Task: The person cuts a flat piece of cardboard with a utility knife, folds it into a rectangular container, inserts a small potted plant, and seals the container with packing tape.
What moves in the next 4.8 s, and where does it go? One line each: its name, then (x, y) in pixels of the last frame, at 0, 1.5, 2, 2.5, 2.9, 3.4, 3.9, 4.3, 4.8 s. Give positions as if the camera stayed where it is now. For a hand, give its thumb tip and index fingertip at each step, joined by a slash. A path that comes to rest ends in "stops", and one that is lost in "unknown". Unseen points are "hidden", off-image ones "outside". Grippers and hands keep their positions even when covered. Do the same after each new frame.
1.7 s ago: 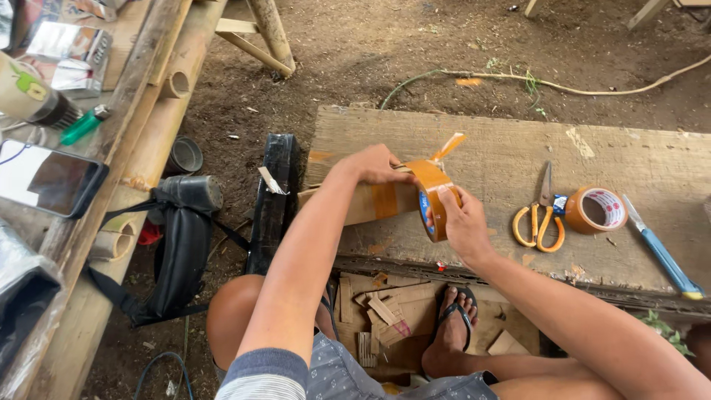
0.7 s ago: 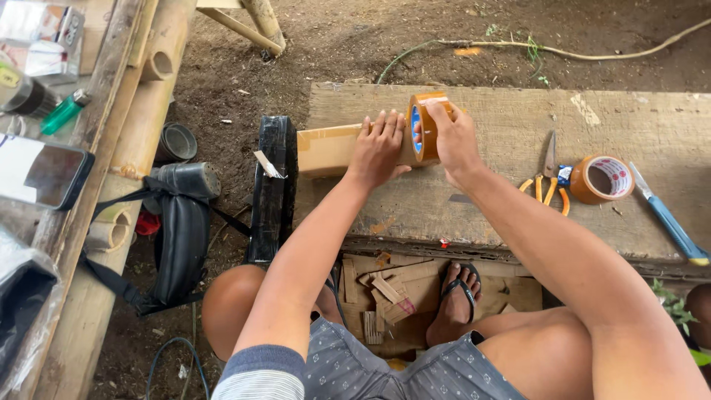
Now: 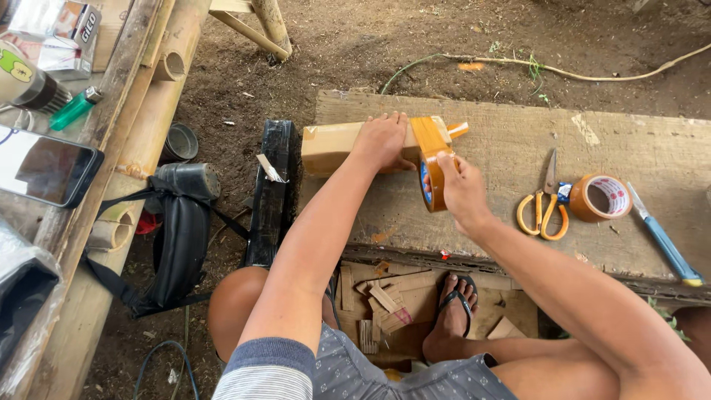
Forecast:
long cardboard box: (374, 146) (375, 161) (378, 149) (385, 141) (382, 146) (379, 152) (385, 156) stops
brown tape roll with blue core: (438, 181) (442, 178) (449, 129) (446, 179) (430, 218) (423, 236) (426, 239) (430, 243) (434, 245)
left hand: (411, 172)/(400, 113) (416, 193)/(419, 145) (418, 182)/(419, 124) (422, 157)/(414, 129) (419, 167)/(419, 120) (407, 169)/(447, 158) (432, 237)/(419, 188) (434, 234)/(431, 207) (438, 229)/(437, 213)
right hand: (443, 153)/(432, 169) (448, 158)/(435, 162) (469, 91)/(449, 113) (452, 152)/(441, 165) (437, 195)/(425, 205) (424, 218)/(412, 225) (444, 253)/(421, 228) (464, 220)/(465, 208) (456, 198)/(449, 196)

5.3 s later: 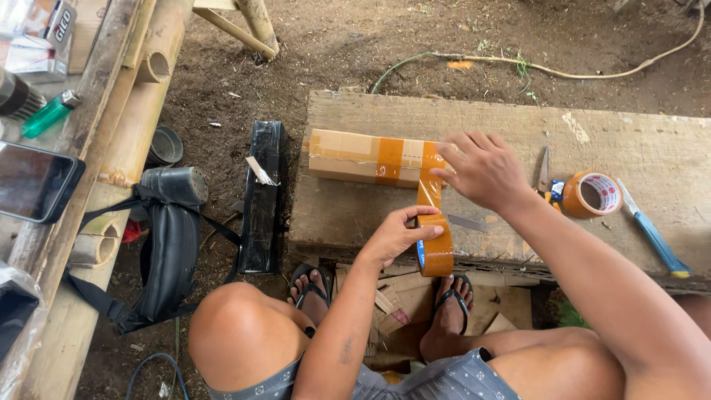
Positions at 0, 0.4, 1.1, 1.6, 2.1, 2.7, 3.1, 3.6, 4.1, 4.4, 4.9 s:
long cardboard box: (375, 159) (374, 159) (376, 151) (379, 163) (435, 152) (412, 159) (412, 159) (412, 159) (412, 159) (413, 163) (450, 168)
brown tape roll with blue core: (434, 244) (423, 293) (289, 249) (279, 257) (278, 249) (304, 223) (420, 198) (397, 171) (397, 227) (408, 224) (510, 216)
left hand: (440, 231)/(440, 213) (441, 297)/(446, 271) (315, 252)/(303, 231) (305, 254)/(294, 235) (302, 246)/(307, 183) (324, 224)/(318, 144) (429, 171)/(399, 123) (372, 114)/(372, 113) (365, 144)/(362, 148) (374, 148)/(374, 155) (495, 117)/(494, 124)
right hand: (437, 173)/(444, 150) (421, 179)/(415, 134) (407, 186)/(431, 129) (428, 194)/(416, 136) (485, 133)/(470, 108) (477, 106)/(470, 56) (401, 234)/(427, 176) (393, 215)/(412, 168) (395, 220)/(393, 224) (409, 221)/(408, 226) (558, 226)/(525, 220)

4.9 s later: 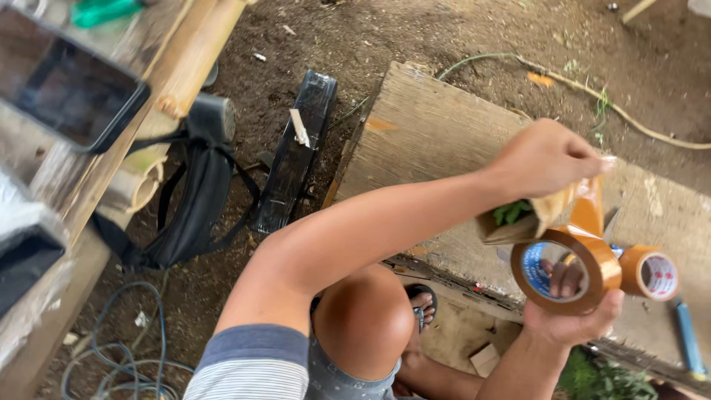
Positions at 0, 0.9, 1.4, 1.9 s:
long cardboard box: (533, 206) (488, 190) stops
brown tape roll with blue core: (565, 270) (462, 250) (462, 249) (458, 253)
left hand: (608, 169)/(597, 172) (435, 161)/(429, 161) (432, 159)/(428, 161) (428, 162)/(425, 165)
right hand: (617, 300)/(580, 278) (467, 246)/(460, 249) (469, 244)/(459, 248) (461, 249)/(454, 254)

